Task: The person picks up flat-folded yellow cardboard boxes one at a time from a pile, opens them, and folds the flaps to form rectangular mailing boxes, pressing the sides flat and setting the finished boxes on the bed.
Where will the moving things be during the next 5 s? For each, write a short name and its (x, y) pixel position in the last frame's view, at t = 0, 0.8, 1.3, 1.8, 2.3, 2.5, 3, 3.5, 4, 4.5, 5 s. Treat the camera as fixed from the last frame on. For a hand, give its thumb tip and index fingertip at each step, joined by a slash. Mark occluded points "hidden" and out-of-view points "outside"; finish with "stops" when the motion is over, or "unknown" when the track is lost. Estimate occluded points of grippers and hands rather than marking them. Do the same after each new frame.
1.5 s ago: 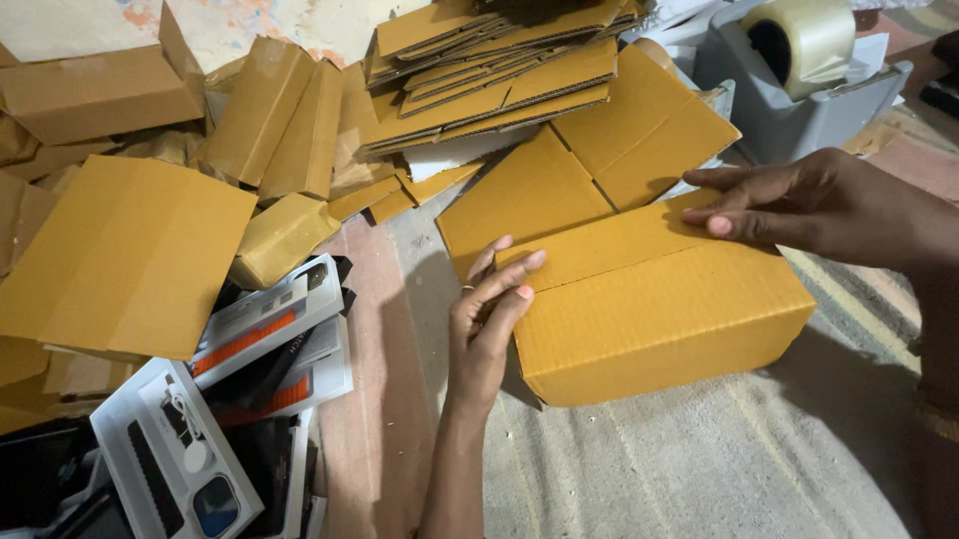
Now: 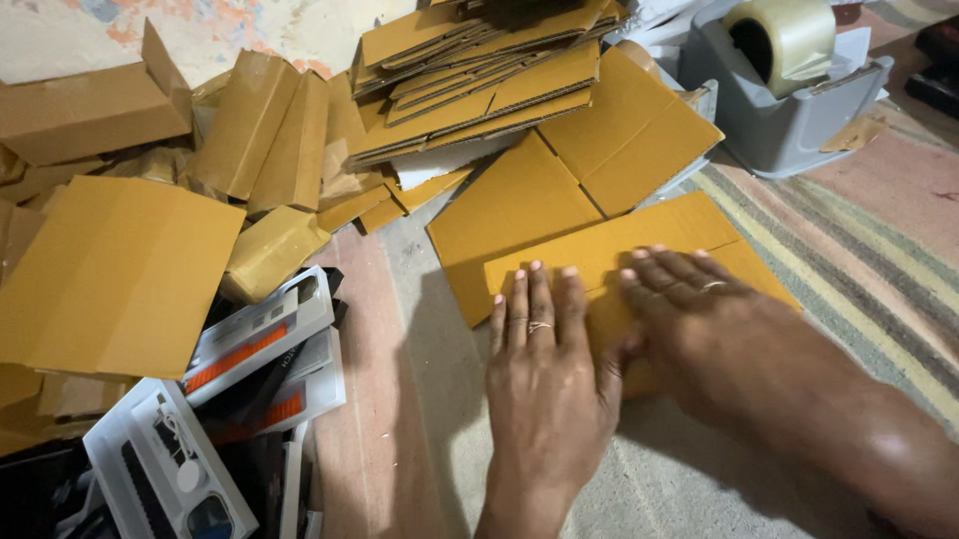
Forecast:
yellow cardboard mailing box: (629, 292) (637, 288) (646, 291) (638, 297) (638, 309) (636, 310) (625, 317) (627, 314) (629, 314) (639, 314) (631, 312)
left hand: (627, 327)/(567, 269) (685, 371)/(600, 263) (706, 385)/(623, 274) (662, 404)/(594, 269) (676, 382)/(530, 271) (669, 384)/(516, 278) (675, 387)/(522, 277) (655, 364)/(590, 274) (571, 332)/(535, 272) (556, 325)/(504, 280) (518, 312)/(523, 298)
right hand: (641, 344)/(621, 266) (705, 290)/(688, 270) (705, 277)/(710, 262) (656, 353)/(628, 287) (688, 283)/(681, 216) (687, 295)/(685, 224) (689, 285)/(669, 226) (636, 331)/(607, 264) (666, 306)/(641, 245) (709, 276)/(688, 235) (713, 267)/(697, 220)

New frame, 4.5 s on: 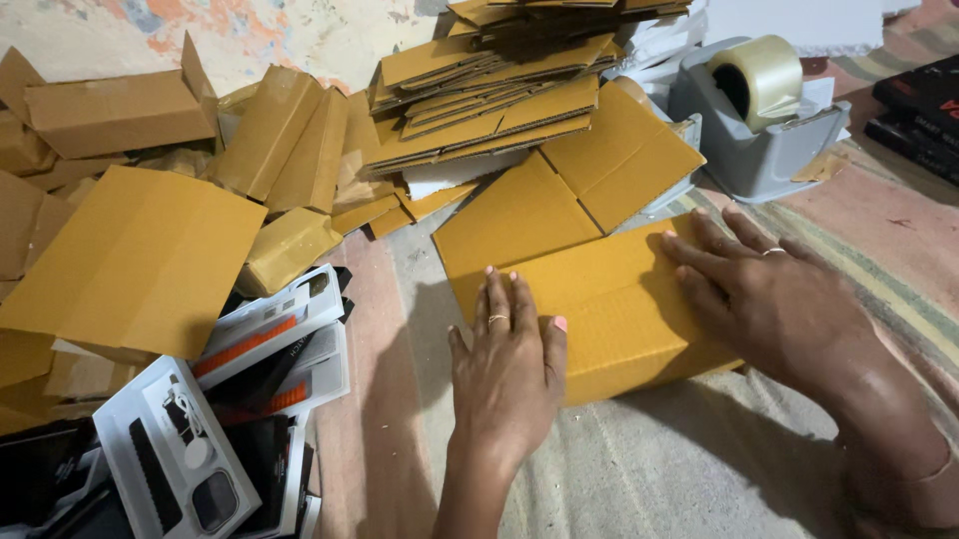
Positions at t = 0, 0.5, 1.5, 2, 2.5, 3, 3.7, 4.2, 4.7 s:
yellow cardboard mailing box: (629, 310) (623, 310) (636, 281) (642, 314) (636, 315) (626, 323) (628, 330) stops
left hand: (556, 315)/(510, 277) (522, 303)/(524, 298) (621, 396)/(598, 322) (579, 432)/(594, 364) (620, 395)/(600, 374) (572, 360)/(505, 318) (576, 361)/(550, 354) (564, 354)/(548, 358) (571, 369)/(520, 307)
right hand: (692, 277)/(674, 244) (695, 271)/(682, 232) (859, 163)/(740, 180) (766, 216)/(761, 258) (723, 293)/(694, 267) (687, 265)/(680, 227) (682, 250)/(670, 243) (685, 239)/(687, 243) (696, 251)/(709, 251)

